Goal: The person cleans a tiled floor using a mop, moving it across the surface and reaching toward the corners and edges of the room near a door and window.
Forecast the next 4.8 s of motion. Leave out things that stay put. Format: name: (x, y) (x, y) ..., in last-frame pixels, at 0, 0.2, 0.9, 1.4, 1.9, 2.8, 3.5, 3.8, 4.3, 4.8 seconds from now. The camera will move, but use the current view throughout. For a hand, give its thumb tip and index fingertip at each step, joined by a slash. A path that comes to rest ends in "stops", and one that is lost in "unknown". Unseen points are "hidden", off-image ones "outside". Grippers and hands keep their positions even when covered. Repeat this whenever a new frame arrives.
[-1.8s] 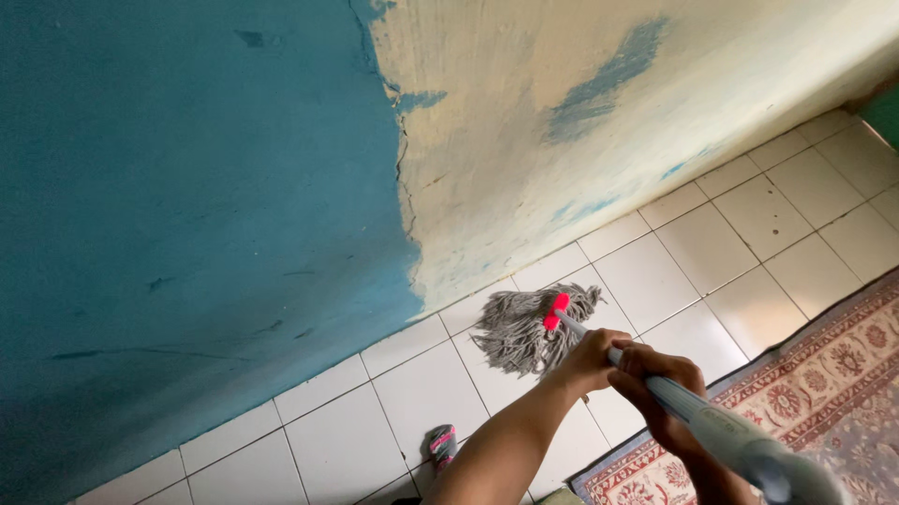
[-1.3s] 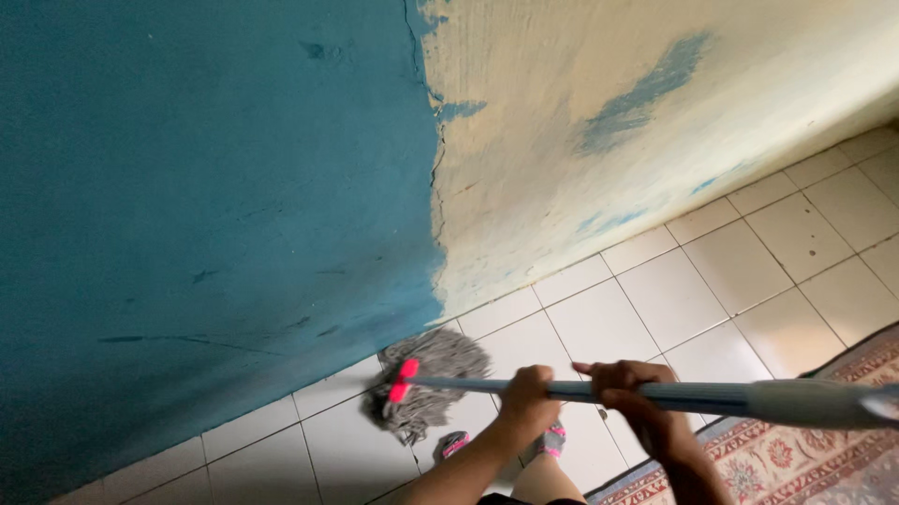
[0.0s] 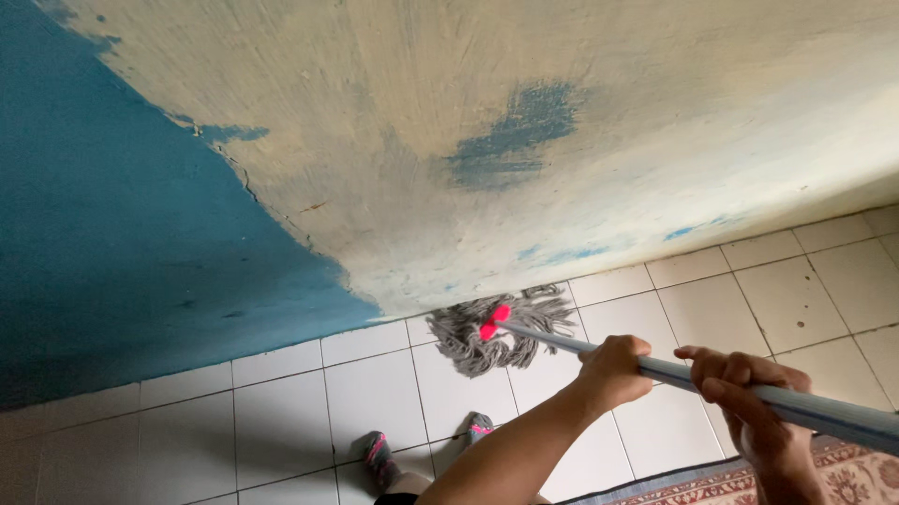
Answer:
grey string mop with pink collar and long handle: (569, 344) (505, 356) (518, 359) (595, 353) (488, 391) (708, 388) (594, 444) (519, 467) (669, 455) (732, 470)
left hand: (645, 375)/(639, 376) (570, 367)/(570, 370) (583, 371)/(577, 380) (650, 399)/(645, 394) (547, 414)/(543, 417) (760, 404)/(745, 410) (641, 418)/(643, 424) (565, 439)/(562, 444) (734, 443)/(726, 452) (785, 460)/(782, 461)
right hand: (708, 377)/(732, 402) (637, 359)/(663, 378) (634, 379)/(659, 398) (638, 408)/(663, 435) (609, 424)/(632, 444) (823, 425)/(840, 451) (725, 408)/(757, 429) (638, 427)/(660, 451) (829, 432)/(852, 467) outside

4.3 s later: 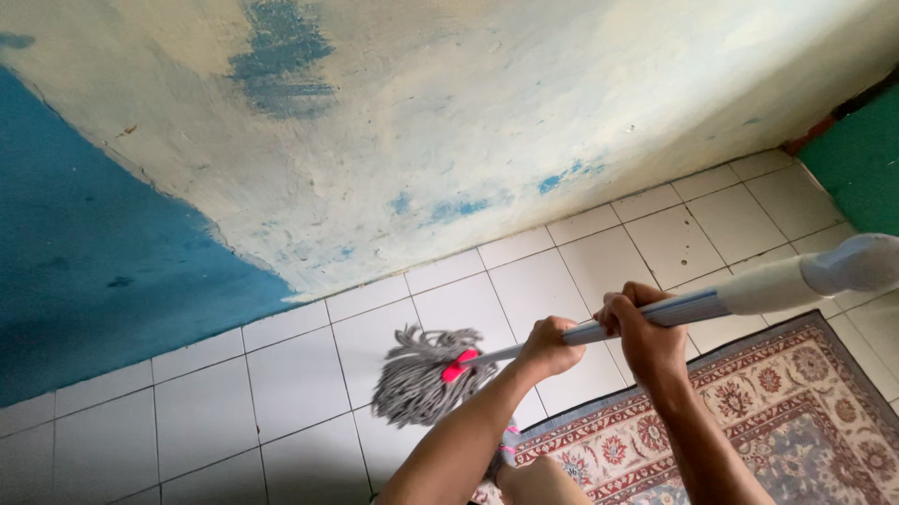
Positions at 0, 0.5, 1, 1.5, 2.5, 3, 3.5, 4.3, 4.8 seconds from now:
grey string mop with pink collar and long handle: (508, 353) (568, 361) (471, 429) (662, 353) (531, 424) (662, 365) (666, 357) (664, 322) (760, 267)
left hand: (579, 342)/(575, 353) (629, 353)/(628, 356) (515, 417)/(515, 422) (726, 363)/(720, 368) (579, 419)/(575, 422) (715, 391)/(715, 393) (739, 396)/(738, 396) (702, 330)/(699, 334) (796, 288)/(794, 293)
right hand: (612, 299)/(624, 322) (676, 319)/(706, 336) (568, 397)/(585, 409) (784, 344)/(807, 371) (645, 400)/(665, 416) (757, 374)/(773, 396) (803, 369)/(828, 396) (799, 324)/(821, 333) outside

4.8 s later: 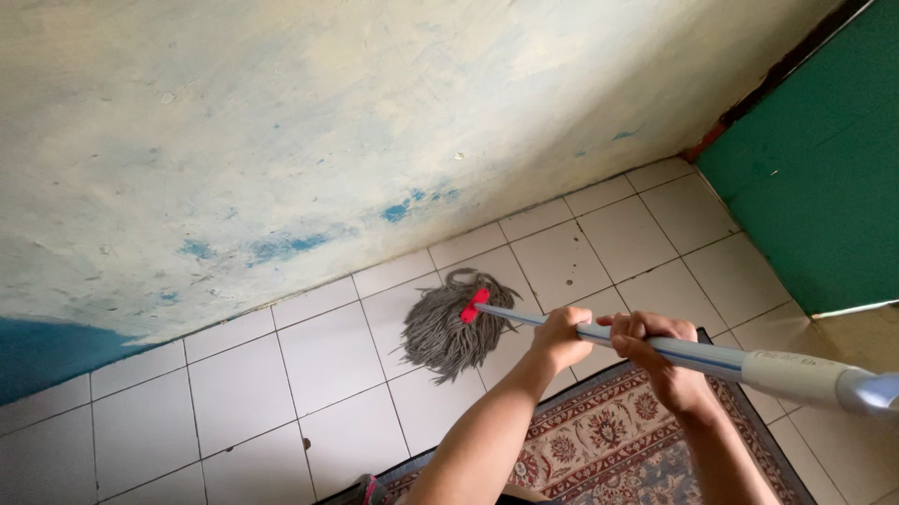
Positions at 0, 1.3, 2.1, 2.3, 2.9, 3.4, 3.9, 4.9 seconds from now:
grey string mop with pink collar and long handle: (527, 318) (551, 318) (359, 331) (387, 310) (506, 238) (414, 253) (450, 248) (556, 187)
left hand: (589, 332)/(586, 338) (628, 337)/(614, 344) (414, 342)/(410, 347) (445, 315)/(440, 321) (568, 273)/(563, 271) (480, 262)/(478, 265) (495, 257)/(495, 258) (608, 201)/(611, 203)
right hand: (615, 336)/(641, 358) (625, 340)/(643, 361) (442, 340)/(459, 350) (470, 299)/(476, 311) (545, 240)/(565, 254) (504, 224)/(525, 233) (544, 219)/(547, 228) (671, 135)/(686, 149)

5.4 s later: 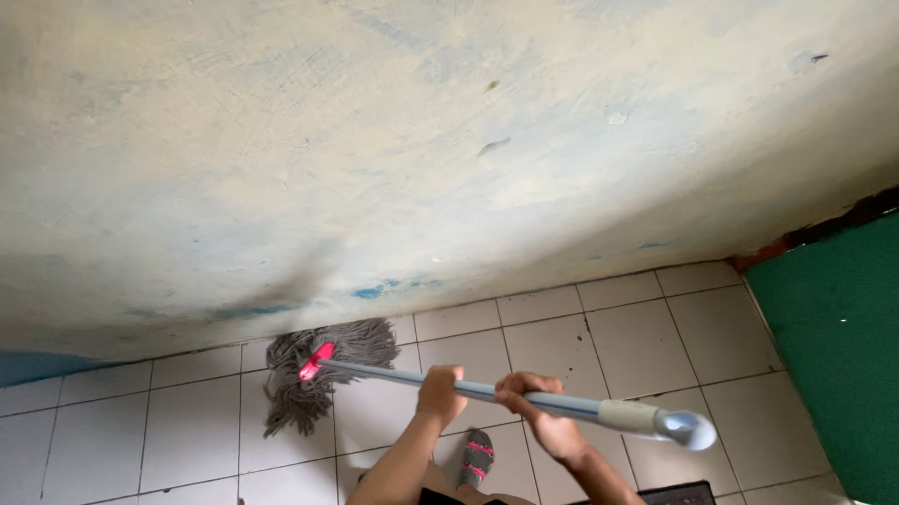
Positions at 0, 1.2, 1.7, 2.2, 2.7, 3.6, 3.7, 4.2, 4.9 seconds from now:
grey string mop with pink collar and long handle: (406, 377) (502, 481) outside (672, 502) outside outside outside outside outside
left hand: (460, 384)/(460, 383) (583, 491)/(581, 501) outside outside outside outside outside outside outside
right hand: (501, 395)/(514, 407) outside outside outside outside outside outside outside outside

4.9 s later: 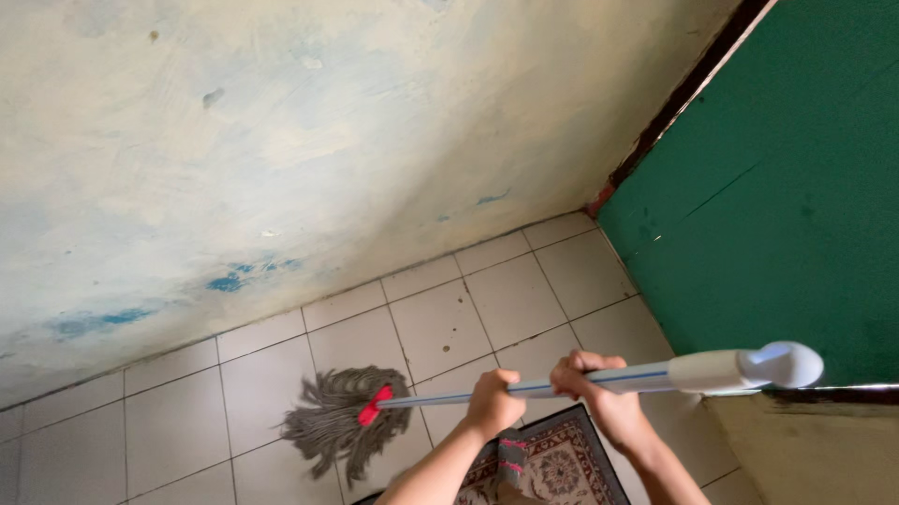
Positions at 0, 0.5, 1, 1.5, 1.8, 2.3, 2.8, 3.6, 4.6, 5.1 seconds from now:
grey string mop with pink collar and long handle: (455, 398) (595, 314) (542, 346) (473, 388) (585, 335) (642, 273) (496, 284) (518, 222) (415, 275) (548, 229)
left hand: (517, 394)/(520, 400) (653, 329)/(640, 332) (601, 329)/(600, 340) (533, 378)/(529, 386) (663, 323)/(653, 341) (723, 312)/(711, 300) (563, 298)/(563, 301) (584, 230)/(568, 242) (460, 288)/(464, 285) (595, 246)/(594, 243)
right hand: (562, 374)/(576, 392) (671, 316)/(698, 337) (658, 289)/(678, 300) (566, 355)/(570, 367) (695, 290)/(707, 313) (728, 285)/(735, 297) (599, 270)/(609, 279) (588, 203)/(585, 214) (500, 253)/(505, 261) (648, 197)/(653, 208)

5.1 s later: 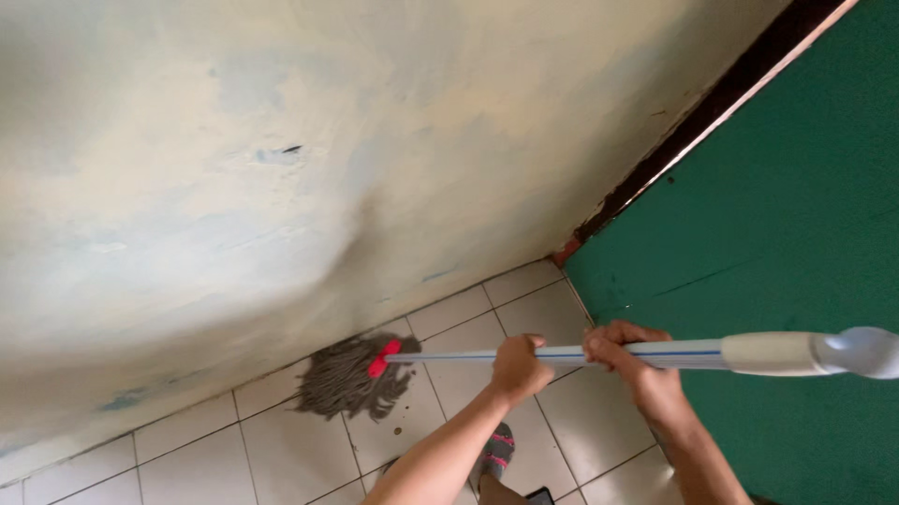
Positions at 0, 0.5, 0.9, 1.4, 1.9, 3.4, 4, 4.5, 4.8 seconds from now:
grey string mop with pink collar and long handle: (479, 356) (619, 303) (610, 322) (506, 374) (611, 337) outside outside outside outside
left hand: (539, 369)/(538, 365) (672, 329)/(662, 326) (676, 344)/(671, 341) (564, 380)/(554, 356) (667, 360)/(660, 364) outside outside outside outside
right hand: (596, 343)/(601, 360) (714, 331)/(715, 338) (741, 340)/(765, 363) (628, 359)/(651, 371) (729, 368)/(733, 387) outside outside outside outside

